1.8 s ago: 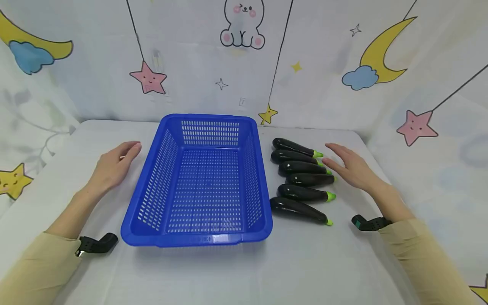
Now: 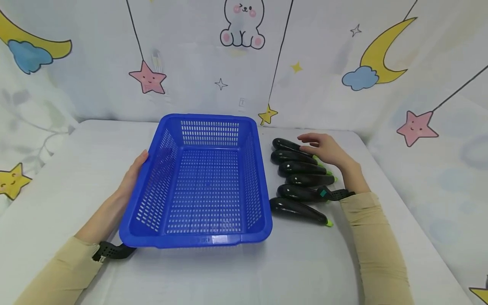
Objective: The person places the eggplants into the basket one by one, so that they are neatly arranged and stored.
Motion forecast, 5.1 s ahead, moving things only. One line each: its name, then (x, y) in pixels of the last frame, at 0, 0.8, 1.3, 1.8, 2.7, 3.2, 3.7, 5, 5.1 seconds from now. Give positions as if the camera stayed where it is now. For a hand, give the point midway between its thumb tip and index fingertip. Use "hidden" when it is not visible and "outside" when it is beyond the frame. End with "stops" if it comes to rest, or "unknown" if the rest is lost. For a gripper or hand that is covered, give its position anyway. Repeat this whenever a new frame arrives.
dark eggplant with green stem: (292, 147) (293, 147) (293, 146) (293, 144) (290, 136) (284, 129) (271, 123) (213, 119) (208, 122)
right hand: (302, 144) (302, 148) (304, 147) (304, 145) (301, 135) (296, 128) (283, 121) (225, 115) (220, 116)

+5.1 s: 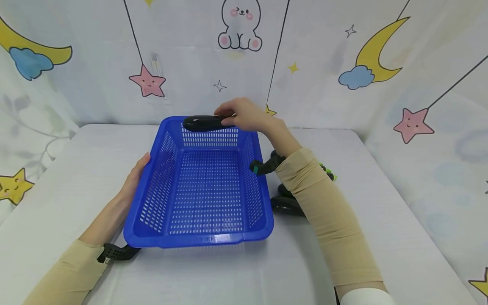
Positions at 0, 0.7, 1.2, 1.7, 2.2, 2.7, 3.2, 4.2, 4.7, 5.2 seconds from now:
dark eggplant with green stem: (207, 124) (200, 138) (199, 146) (201, 150) (202, 150) (201, 150) (203, 152) (204, 154) stops
right hand: (219, 118) (209, 132) (208, 142) (210, 148) stops

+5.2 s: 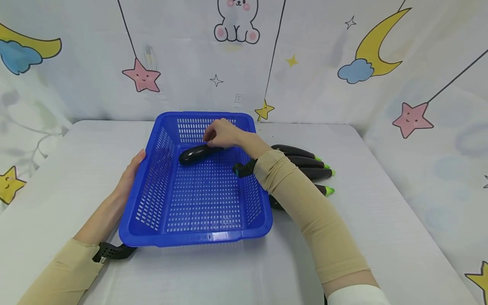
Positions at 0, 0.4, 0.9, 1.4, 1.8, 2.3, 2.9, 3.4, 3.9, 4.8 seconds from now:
right hand: (206, 143) (206, 135) (218, 124) (229, 120) (248, 118) (272, 132) (291, 141) (297, 144) (298, 149) (300, 151)

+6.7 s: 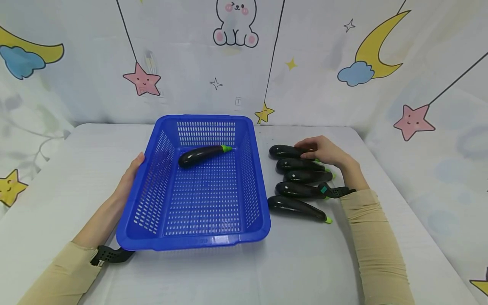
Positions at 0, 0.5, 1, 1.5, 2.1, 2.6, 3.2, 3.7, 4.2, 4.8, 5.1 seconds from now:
dark eggplant with green stem: (292, 152) (292, 150) (292, 148) (291, 146) (290, 143) (287, 141) (282, 132) (265, 126) (249, 121) (230, 118) (221, 122)
right hand: (300, 152) (300, 150) (301, 148) (300, 146) (299, 143) (296, 140) (292, 131) (275, 124) (260, 119) (242, 115) (232, 117)

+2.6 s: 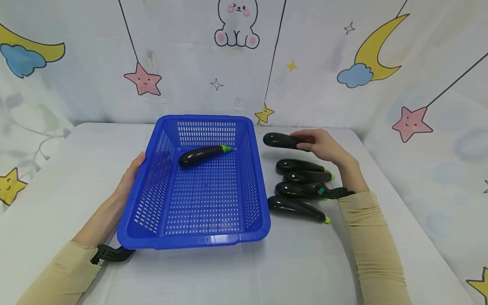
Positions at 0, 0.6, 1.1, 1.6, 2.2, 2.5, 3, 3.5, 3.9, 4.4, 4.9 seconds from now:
dark eggplant with green stem: (287, 141) (282, 132) (265, 127) (249, 121) (231, 118) (222, 122) (203, 133) (197, 143) (196, 148) (194, 151) (193, 155)
right hand: (296, 141) (292, 132) (276, 125) (260, 119) (242, 116) (233, 118) (213, 127) (204, 138) (203, 144) (202, 148) (202, 154)

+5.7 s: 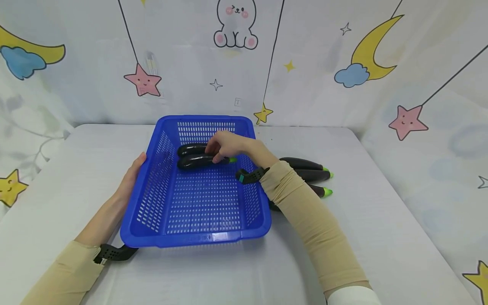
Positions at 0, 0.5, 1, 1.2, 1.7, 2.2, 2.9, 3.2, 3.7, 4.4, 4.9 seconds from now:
right hand: (210, 158) (210, 156) (211, 153) (211, 153) (211, 152) (211, 153) (209, 154) (209, 154) (208, 148) (227, 138) (248, 134)

